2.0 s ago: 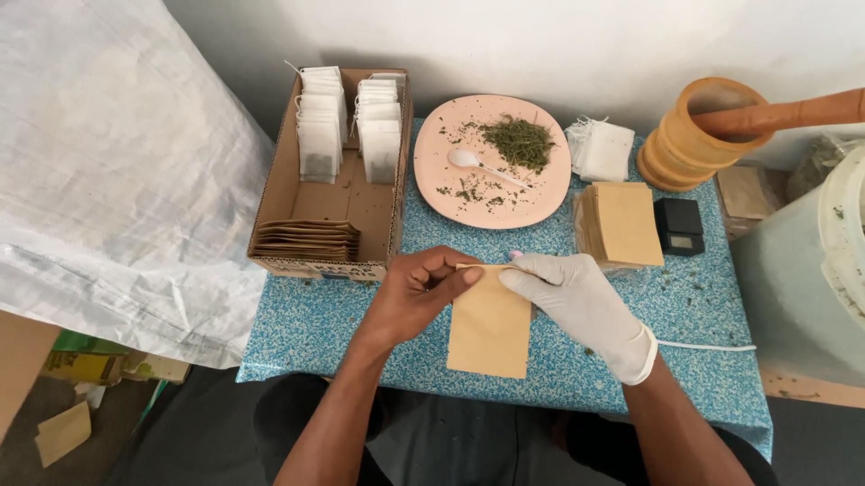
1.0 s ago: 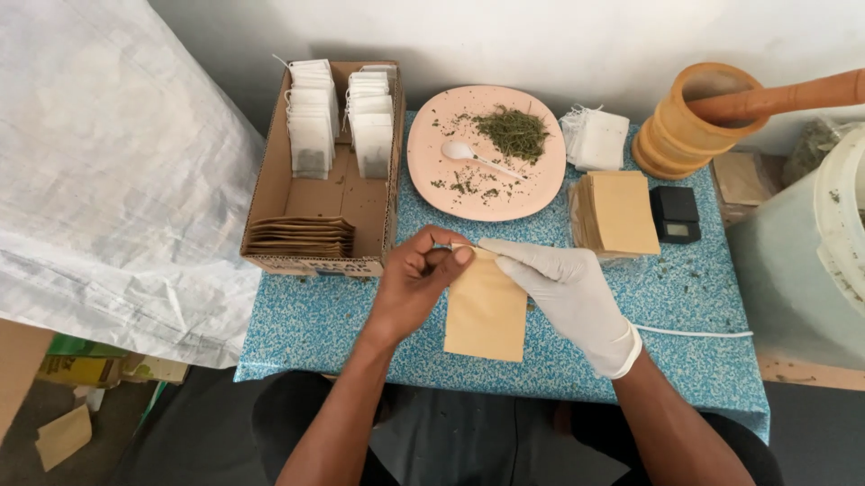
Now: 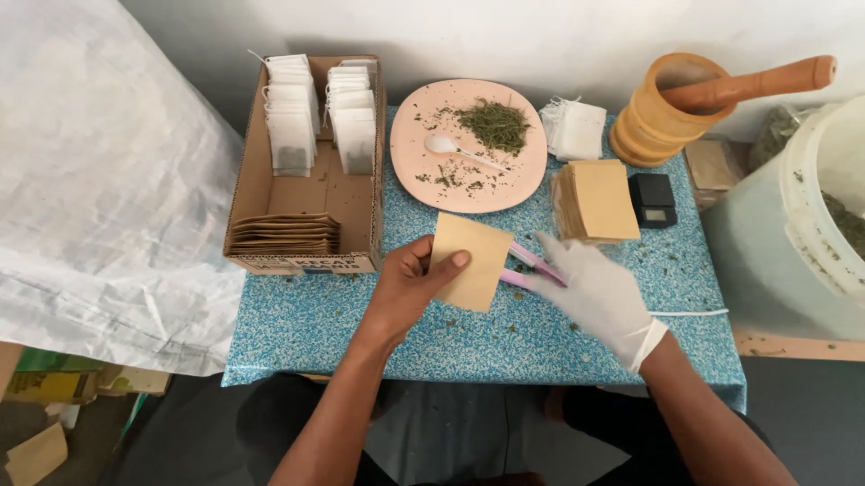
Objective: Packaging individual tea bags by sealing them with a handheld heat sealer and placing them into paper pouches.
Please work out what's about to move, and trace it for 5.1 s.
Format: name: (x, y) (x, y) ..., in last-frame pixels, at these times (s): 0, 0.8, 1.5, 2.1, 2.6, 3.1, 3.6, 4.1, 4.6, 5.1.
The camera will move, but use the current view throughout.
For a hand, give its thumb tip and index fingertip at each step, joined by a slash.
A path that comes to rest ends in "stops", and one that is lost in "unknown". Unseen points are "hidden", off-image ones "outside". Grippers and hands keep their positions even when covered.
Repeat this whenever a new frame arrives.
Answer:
brown paper pouch: (470, 262) (471, 264) (476, 274) (477, 273) (476, 272) (476, 268) (473, 272) (466, 281) (469, 280) (472, 274)
pink handheld heat sealer: (532, 270) (578, 245) (506, 244) (502, 240) (489, 246) stops
left hand: (469, 253)/(472, 249) (461, 260)/(461, 269) (470, 263)/(477, 253) (473, 259)/(475, 261) (476, 264)/(472, 227) (466, 261)/(467, 230) (467, 259)/(467, 230) (462, 259)/(466, 238) (466, 257)/(470, 230) (467, 275)/(469, 219)
right hand: (518, 273)/(535, 239) (581, 273)/(576, 240) (514, 271)/(503, 226) (509, 260)/(505, 226) (501, 264)/(491, 236) (497, 264)/(488, 239) (495, 262)/(487, 234) stops

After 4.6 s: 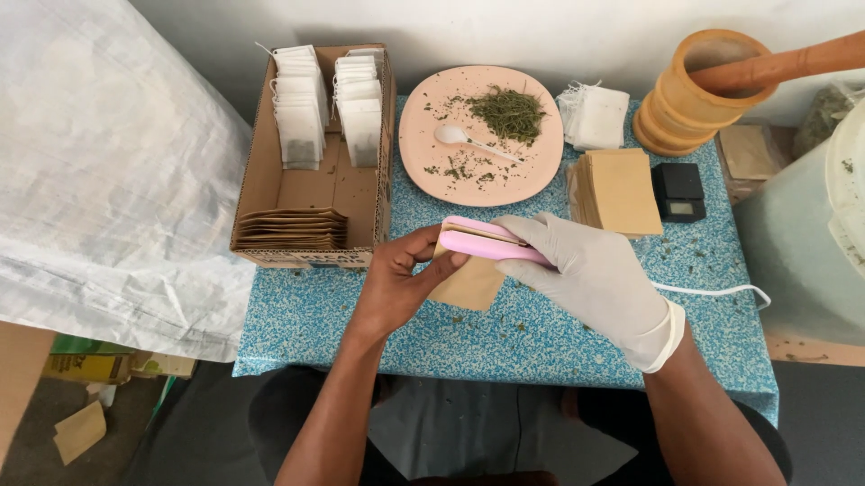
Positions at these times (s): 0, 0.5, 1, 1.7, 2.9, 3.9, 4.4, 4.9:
brown paper pouch: (470, 278) (472, 272) (476, 272) (477, 248) hidden (461, 249) (479, 252) (474, 250)
pink handheld heat sealer: (493, 242) (491, 244) (485, 251) (488, 252) (474, 255) (476, 249) stops
left hand: (467, 254)/(471, 225) (467, 273)/(469, 214) (468, 266)/(466, 230) (472, 266)/(469, 233) (487, 256)/(461, 241) (481, 252)/(461, 231) (466, 246)/(463, 227) (455, 245)/(462, 225)
right hand: (504, 258)/(494, 221) (503, 257)/(492, 226) (497, 265)/(485, 238) (492, 266)/(481, 236) (487, 265)/(470, 239) stops

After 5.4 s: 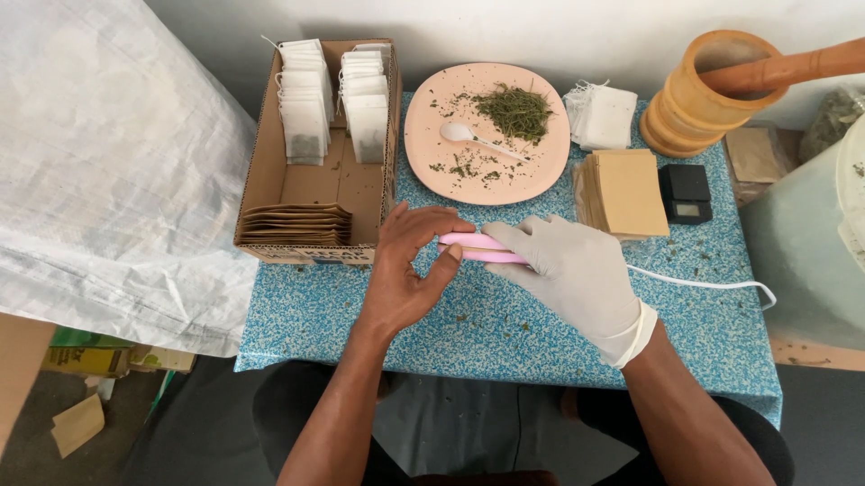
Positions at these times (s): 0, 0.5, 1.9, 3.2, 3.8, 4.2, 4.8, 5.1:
brown paper pouch: (478, 251) hidden (478, 253) (474, 274) (469, 277) (471, 278) stops
pink handheld heat sealer: (484, 248) (475, 256) (481, 252) (503, 244) stops
left hand: (456, 242)/(470, 225) (495, 258)/(464, 240) (466, 251)/(467, 229) (480, 262)/(484, 253) (475, 260)/(477, 267) (476, 263)/(476, 272) stops
right hand: (492, 260)/(479, 235) (483, 273)/(476, 241) (488, 266)/(475, 236) (506, 265)/(497, 231) (499, 259)/(488, 239) (502, 256)/(490, 249) (500, 256)/(484, 253) (502, 254)/(486, 259)

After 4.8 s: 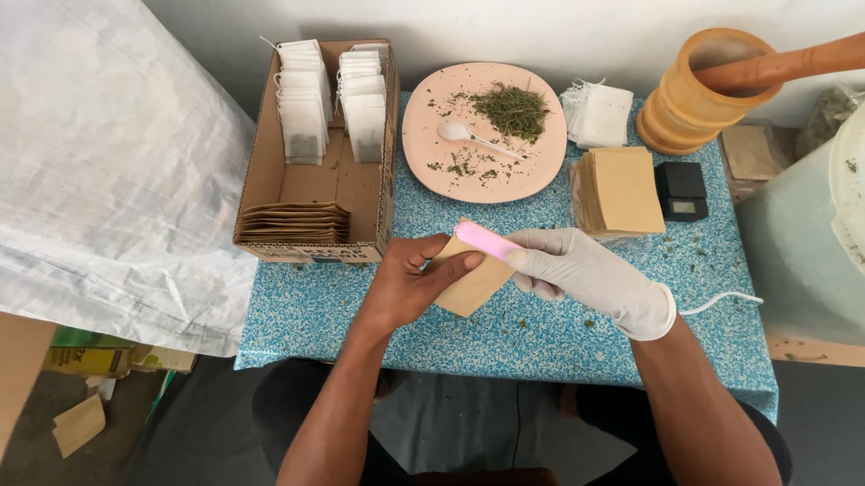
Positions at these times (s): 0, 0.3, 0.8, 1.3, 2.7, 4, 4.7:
brown paper pouch: (472, 275) (472, 275) (473, 275) (471, 271) (471, 274) (454, 241) (449, 233)
pink handheld heat sealer: (493, 243) (496, 243) (497, 243) (499, 239) (489, 232) (554, 194) (512, 248)
left hand: (474, 261)/(476, 267) (475, 260)/(476, 269) (477, 261)/(476, 272) (469, 253)/(472, 264) (473, 248)/(476, 256) (446, 226)/(451, 241) (442, 213)/(448, 218)
right hand: (497, 252)/(481, 250) (498, 250)/(483, 255) (497, 251)/(483, 258) (498, 250)/(489, 240) (499, 249)/(499, 221) (556, 221)/(564, 178) (511, 272)/(522, 231)

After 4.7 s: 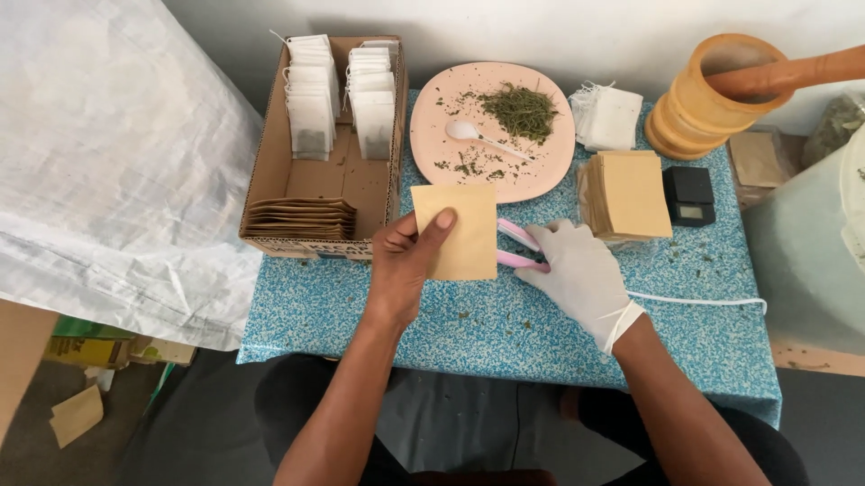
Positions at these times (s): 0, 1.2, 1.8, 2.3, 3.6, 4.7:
brown paper pouch: (458, 232) (475, 219) (501, 261) (494, 265) (319, 187) (337, 196)
left hand: (452, 212)/(457, 217) (466, 227)/(467, 209) (497, 256)/(502, 233) (480, 261)/(492, 251) (308, 179)/(315, 175) (350, 182)/(329, 206)
right hand: (517, 273)/(529, 232) (530, 223)/(535, 212) (539, 248)/(520, 238) (522, 246)/(510, 242) (557, 243)/(555, 234) (547, 251)/(541, 243)

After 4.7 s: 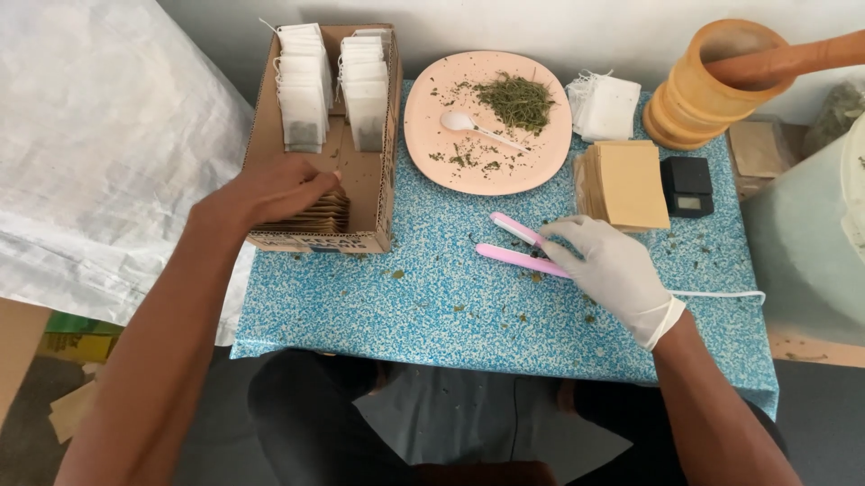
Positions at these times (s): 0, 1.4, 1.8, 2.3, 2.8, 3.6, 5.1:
white tea bag with string: (301, 120) (308, 120) (287, 71) (454, 109) (542, 180) (512, 245) (447, 209)
left hand: (342, 175)/(322, 199) (304, 134)/(290, 127) (276, 100)/(284, 111) (400, 144)/(405, 180) (520, 219)/(507, 210) (468, 224)/(471, 225) (437, 224)/(423, 165)
right hand: (542, 243)/(536, 235) (541, 245)/(536, 237) (544, 239)/(536, 228) (538, 201)/(529, 179) (561, 181)/(559, 176) (522, 230)/(514, 226) (515, 263)/(541, 216)

